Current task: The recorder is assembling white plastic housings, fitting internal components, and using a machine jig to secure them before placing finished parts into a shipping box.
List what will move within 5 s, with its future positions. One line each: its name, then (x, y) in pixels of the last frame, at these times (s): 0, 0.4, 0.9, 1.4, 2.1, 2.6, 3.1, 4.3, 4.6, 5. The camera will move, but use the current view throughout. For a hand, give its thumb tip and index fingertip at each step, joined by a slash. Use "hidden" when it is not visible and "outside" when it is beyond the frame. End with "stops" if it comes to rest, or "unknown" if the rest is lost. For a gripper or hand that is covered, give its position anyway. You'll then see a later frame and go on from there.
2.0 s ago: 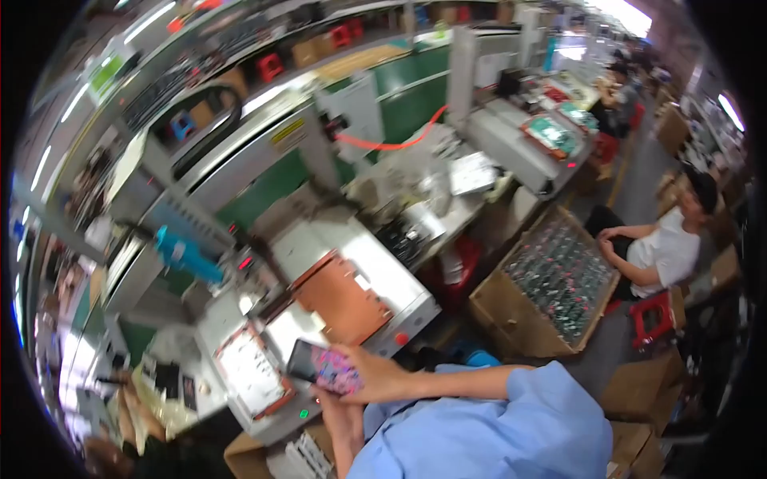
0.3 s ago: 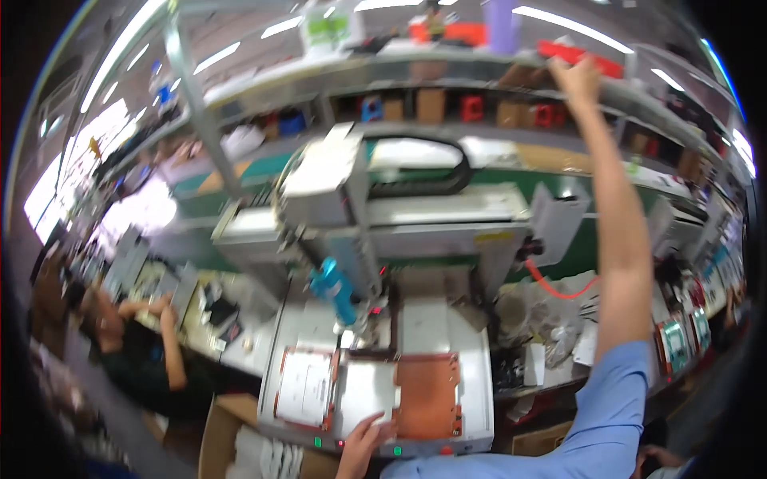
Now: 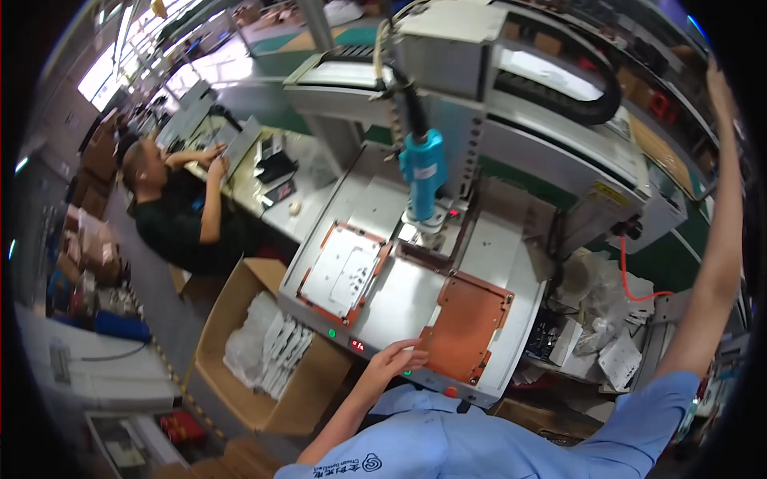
white housing plate with holes: (343, 273) (343, 273) (343, 273) (343, 273) (343, 273) (343, 273) (344, 273) (321, 281) (395, 331) (546, 404)
left hand: (410, 350)/(421, 341) (391, 344)/(398, 335) (306, 281)/(303, 271) (306, 291)/(308, 281) (303, 285)/(304, 275) (313, 242)/(316, 236) (341, 218)/(341, 216) (286, 269)/(293, 263) (343, 311)/(352, 302) (421, 382)/(434, 379)

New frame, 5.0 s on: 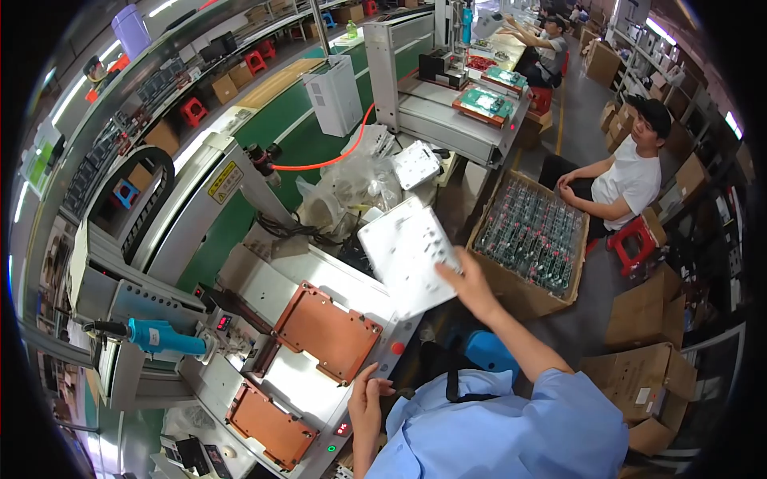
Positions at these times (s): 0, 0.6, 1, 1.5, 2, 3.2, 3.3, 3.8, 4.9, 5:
white housing plate with holes: (410, 256) (419, 162) (417, 170) (413, 167) (413, 173) (414, 158) (412, 157) (405, 160) (409, 147) (409, 146)
left hand: (369, 380)/(373, 366) (404, 221)/(411, 228) (403, 191)/(410, 195) (398, 187)/(397, 193) (398, 187)/(398, 196) (398, 165)/(392, 171) (397, 164)/(391, 170) (394, 167)/(386, 168) (419, 201)/(409, 188) (423, 207)/(414, 194)
right hand: (438, 267)/(439, 257) (436, 161)/(439, 163) (430, 179)/(438, 172) (423, 169)/(434, 167) (425, 166)/(430, 173) (424, 158)/(429, 157) (422, 157)/(427, 156) (410, 165)/(421, 155) (415, 162)/(427, 147) (421, 172)/(429, 159)

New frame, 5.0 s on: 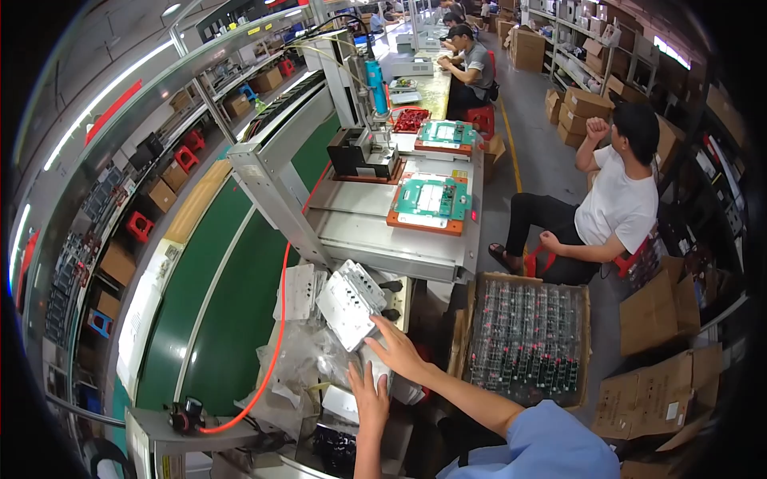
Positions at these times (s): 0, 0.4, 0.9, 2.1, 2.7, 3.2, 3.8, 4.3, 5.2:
left hand: (386, 379)/(370, 364) (427, 473)/(416, 455) outside outside outside outside outside outside outside
right hand: (369, 341)/(374, 317) (421, 434)/(417, 423) (502, 457)/(502, 453) outside outside outside outside stops

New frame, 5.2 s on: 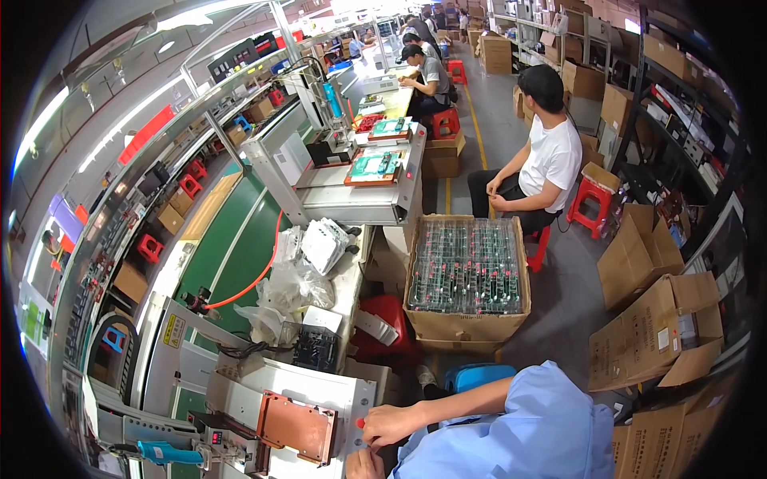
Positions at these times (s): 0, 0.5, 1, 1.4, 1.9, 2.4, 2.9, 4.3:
left hand: (373, 453)/(367, 447) (358, 448)/(358, 445) (360, 451)/(360, 448) (360, 451)/(359, 447) (357, 457)/(358, 452) (357, 446)/(359, 438) (354, 443)/(358, 433) (349, 445)/(352, 443)
right hand: (375, 451)/(378, 442) (368, 449)/(373, 439) (367, 450)/(370, 440) (366, 450)/(371, 440) (364, 452)/(371, 444) (348, 397)/(353, 392) (352, 386)/(356, 403) (390, 442)/(359, 439)

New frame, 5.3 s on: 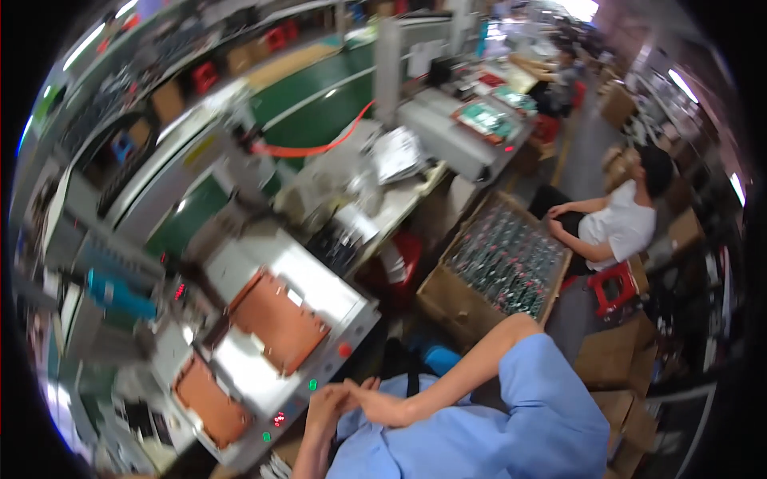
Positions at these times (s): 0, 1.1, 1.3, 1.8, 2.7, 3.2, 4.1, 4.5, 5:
left hand: (344, 389)/(351, 390) (326, 376)/(326, 374) (327, 376)/(324, 377) (324, 374)/(321, 373) (317, 371)/(317, 372) (314, 369)/(310, 369) (312, 372)/(306, 367) (312, 371)/(309, 365) (310, 374)/(310, 375)
right hand: (375, 406)/(380, 389) (346, 397)/(331, 373) (340, 395)/(327, 372) (338, 394)/(327, 372) (339, 376)/(325, 369) (337, 376)/(320, 368) (349, 370)/(316, 359) (347, 371)/(314, 359) (345, 379)/(321, 369)

